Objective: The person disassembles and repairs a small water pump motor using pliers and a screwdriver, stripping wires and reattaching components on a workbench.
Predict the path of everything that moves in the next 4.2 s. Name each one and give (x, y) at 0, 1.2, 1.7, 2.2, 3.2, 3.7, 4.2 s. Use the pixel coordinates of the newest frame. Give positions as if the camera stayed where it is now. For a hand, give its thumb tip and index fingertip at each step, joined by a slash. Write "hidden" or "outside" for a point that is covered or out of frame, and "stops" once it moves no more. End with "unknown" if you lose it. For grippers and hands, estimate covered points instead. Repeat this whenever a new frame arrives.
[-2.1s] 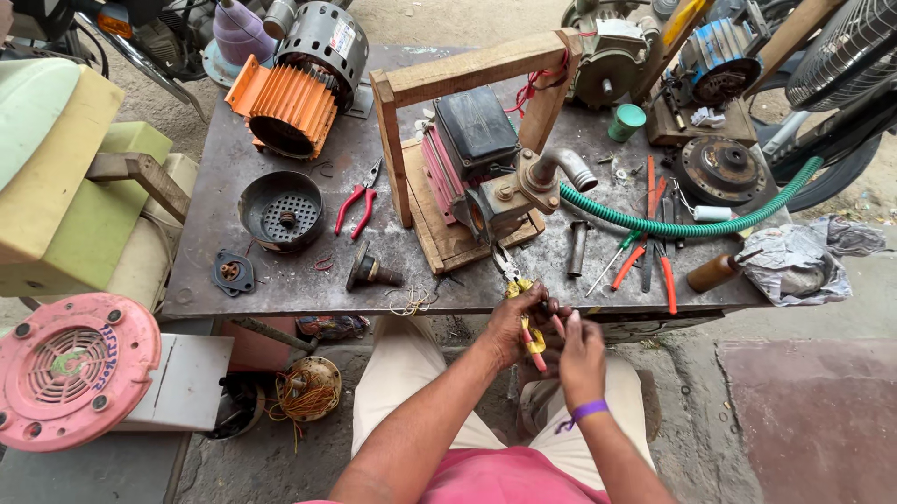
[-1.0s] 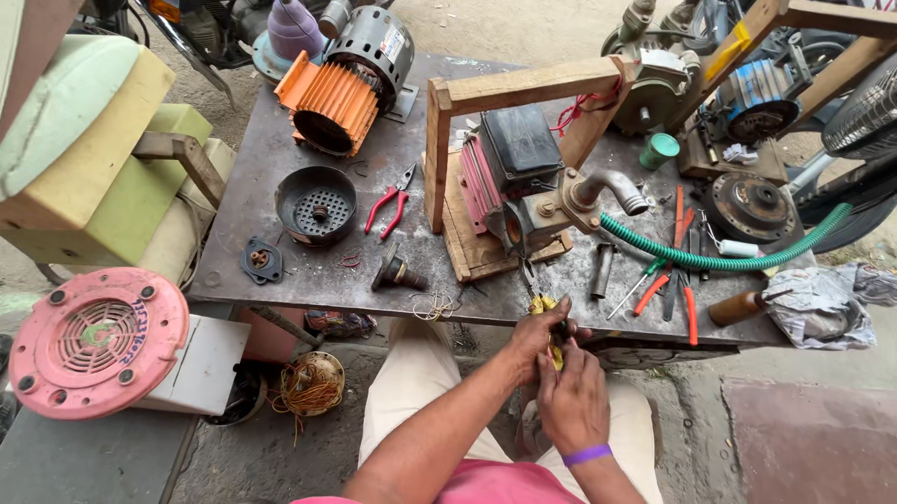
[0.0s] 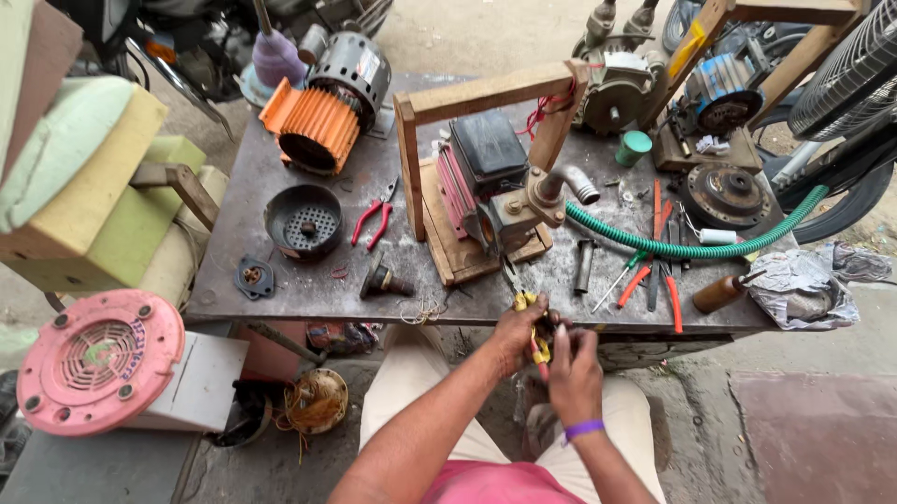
left hand: (543, 288)/(552, 310) (543, 292)/(552, 311) (546, 300)/(559, 310) (550, 308)/(556, 312) (531, 296)/(529, 284) (524, 306)/(535, 317) (531, 291)/(555, 310)
right hand: (556, 325)/(562, 331) (557, 335)/(569, 335) (577, 322)/(538, 338) (542, 343)/(532, 339) (527, 351)/(516, 331) (539, 354)/(516, 330) (512, 372)/(535, 322)

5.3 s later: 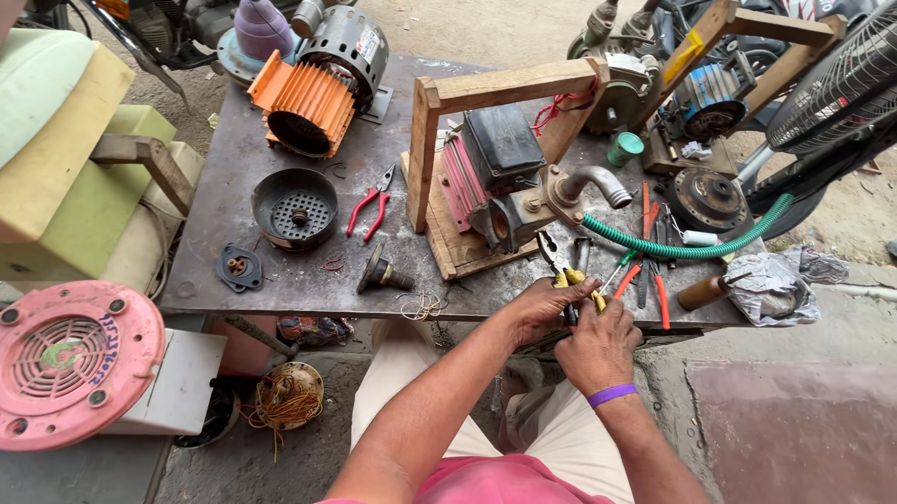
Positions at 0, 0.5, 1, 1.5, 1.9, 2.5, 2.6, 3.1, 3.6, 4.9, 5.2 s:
yellow-handled combination pliers: (568, 279) (564, 282) (567, 277) (565, 290) (617, 339) (609, 298) (614, 268) (592, 222) hidden (605, 218) (607, 265)
pink water pump in wooden carrying frame: (498, 171) (498, 171) (498, 171) (498, 171) (498, 171) (498, 171) (498, 171) (486, 181) (481, 170) (521, 188) (521, 188)
left hand: (591, 280)/(596, 291) (567, 286)/(570, 303) (569, 287)/(580, 292) (381, 178)/(395, 184) (450, 97)/(463, 102) (426, 57)/(436, 104) (424, 65)/(441, 105) (438, 83)/(455, 118) (448, 111)/(462, 136) (412, 128)/(413, 157) (411, 145)/(421, 147)
right hand: (574, 338)/(588, 309) (576, 340)/(562, 314) (576, 330)/(585, 297) (579, 336)/(569, 318) (601, 381)/(614, 355) (599, 345)/(606, 316) (601, 307)/(616, 286) (584, 231)/(604, 213) (560, 152)/(560, 161) (605, 235)/(619, 222) (638, 300)/(631, 271)

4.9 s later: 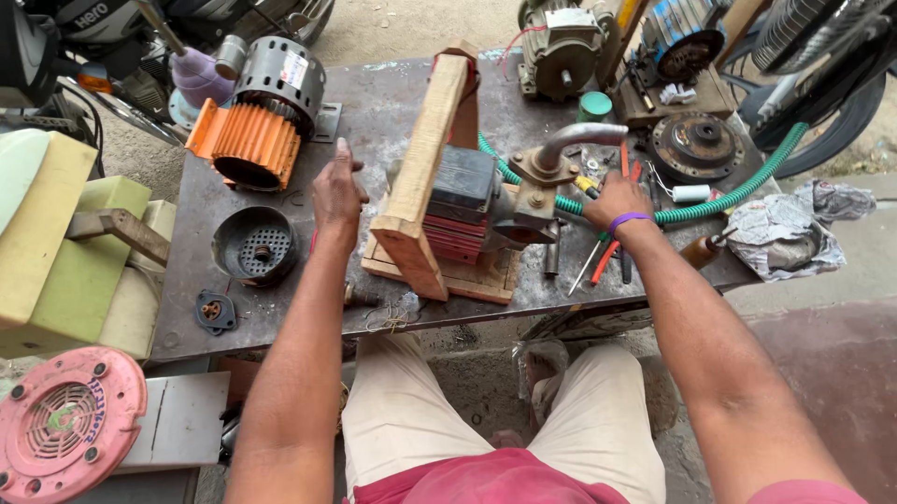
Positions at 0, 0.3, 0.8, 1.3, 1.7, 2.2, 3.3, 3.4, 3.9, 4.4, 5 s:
yellow-handled combination pliers: (589, 186) (586, 241) (577, 245) (574, 246) (573, 247) (573, 243) (562, 241) (562, 241) (560, 245) (577, 214) (578, 201)
left hand: (346, 148)/(366, 172) (364, 160)/(380, 157) (360, 144)/(375, 141) (363, 143)/(382, 144) (372, 146)/(380, 149) (376, 140)/(378, 153) (347, 167)/(359, 172) (347, 171)/(360, 176) (340, 179)/(351, 184) (302, 154)/(318, 157) (338, 167)/(349, 173)
right hand: (591, 206)/(607, 187) (628, 273)/(615, 243) (616, 271)/(601, 241) (618, 271)/(600, 239) (621, 267)/(599, 239) (613, 259)/(604, 222) (600, 259)/(587, 215) (594, 260)/(587, 219) (591, 267)/(594, 245) (595, 239)/(613, 192) (618, 219)/(610, 171)

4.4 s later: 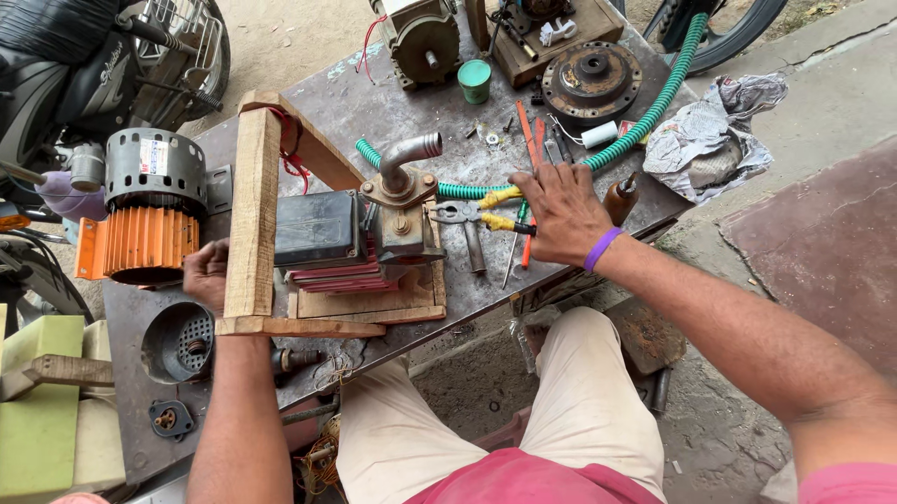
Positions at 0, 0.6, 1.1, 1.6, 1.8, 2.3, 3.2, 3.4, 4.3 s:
yellow-handled combination pliers: (492, 211) (489, 196) (494, 203) (515, 218) (524, 188) hidden hidden hidden hidden
black perforated fan cover: (181, 343) (181, 343) (181, 343) (181, 343) (181, 343) (181, 343) (181, 343) (181, 343) (212, 347)
left hand: (208, 246)/(224, 244) (267, 231)/(282, 231) (273, 225)/(289, 221) (215, 232)/(240, 210) (261, 209)/(297, 214) (278, 206)/(320, 210) (231, 309)/(256, 289) (224, 401)/(232, 388) (246, 321)/(234, 316)
right hand: (519, 230)/(520, 176) (539, 199)/(508, 155) (523, 214)/(521, 180) (545, 244)/(531, 199) (540, 214)/(545, 170) (493, 341)/(483, 316) (468, 404)/(455, 388) (475, 406)/(463, 391) (474, 410)/(465, 396)

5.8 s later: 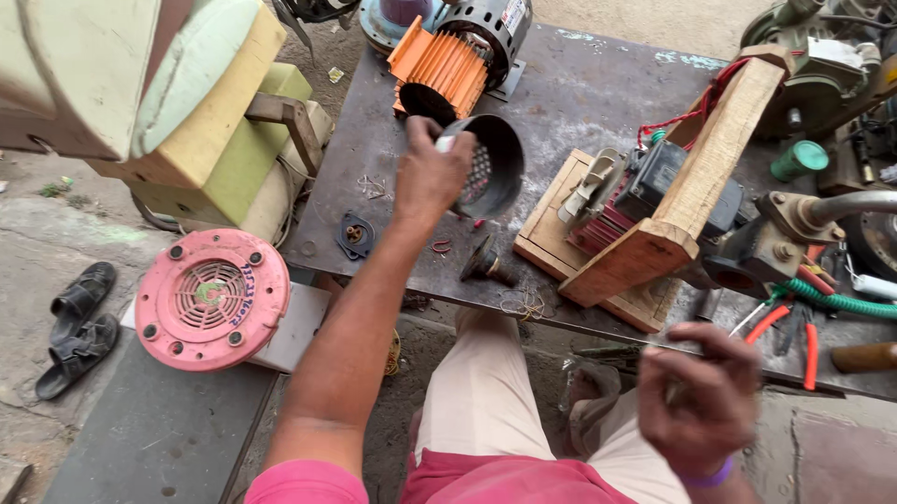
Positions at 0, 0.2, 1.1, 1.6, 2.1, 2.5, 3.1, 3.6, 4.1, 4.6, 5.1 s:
black perforated fan cover: (481, 167) (537, 171) (598, 182) (599, 194) (597, 191) (596, 188) (588, 191) (597, 178) (566, 191) (592, 192) (588, 198)
green-handled screwdriver: (761, 308) (761, 308) (761, 308) (761, 308) (761, 308) (761, 308) (761, 308) (761, 308) (730, 309) (773, 206) (696, 54)
left hand: (462, 137)/(433, 132) (539, 134)/(505, 128) (616, 148)/(594, 146) (622, 145)/(580, 156) (612, 138)/(591, 162) (608, 139)/(599, 168) (598, 140)/(596, 156) (590, 157)/(593, 140) (592, 140)/(608, 161) (602, 142)/(623, 162) (602, 145)/(625, 161)
right hand: (653, 359)/(663, 359) (738, 237)/(745, 226) (673, 175)/(660, 146) (643, 171)/(630, 153) (614, 172)/(628, 148) (615, 157)/(637, 129) (621, 80)/(627, 77) outside (751, 281)/(766, 295) (875, 242)/(895, 231) (716, 28)/(720, 7)

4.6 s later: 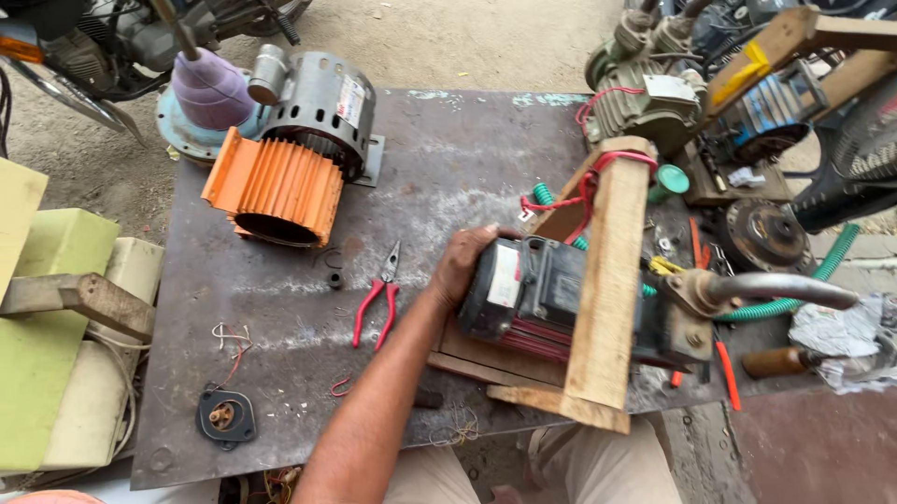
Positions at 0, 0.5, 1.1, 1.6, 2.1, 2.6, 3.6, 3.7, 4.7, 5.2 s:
black perforated fan cover: (493, 288) (492, 302) (493, 306) (494, 307) (496, 310) (498, 310) (493, 308) (496, 308) (511, 281) (499, 280)
green-handled screwdriver: (673, 266) (559, 130) (556, 157) (560, 163) (543, 156) (549, 160) (556, 177) (557, 174) (540, 423) (523, 417)
left hand: (490, 230)/(516, 241) (490, 239)/(519, 246) (493, 241)/(520, 244) (493, 240)/(520, 249) (493, 243)/(521, 252) (494, 245)/(520, 256) (492, 242)/(516, 254) (495, 239)/(519, 248) (542, 332)/(515, 247) (536, 322)/(510, 249)
right hand: (774, 294)/(783, 271) (575, 99)/(573, 73) (577, 136)/(573, 105) (563, 147)/(561, 111) (553, 137)/(549, 105) (565, 149)/(555, 142) (552, 174)/(577, 167) (557, 169)/(556, 165) (542, 469)/(554, 430) (534, 465)/(542, 422)

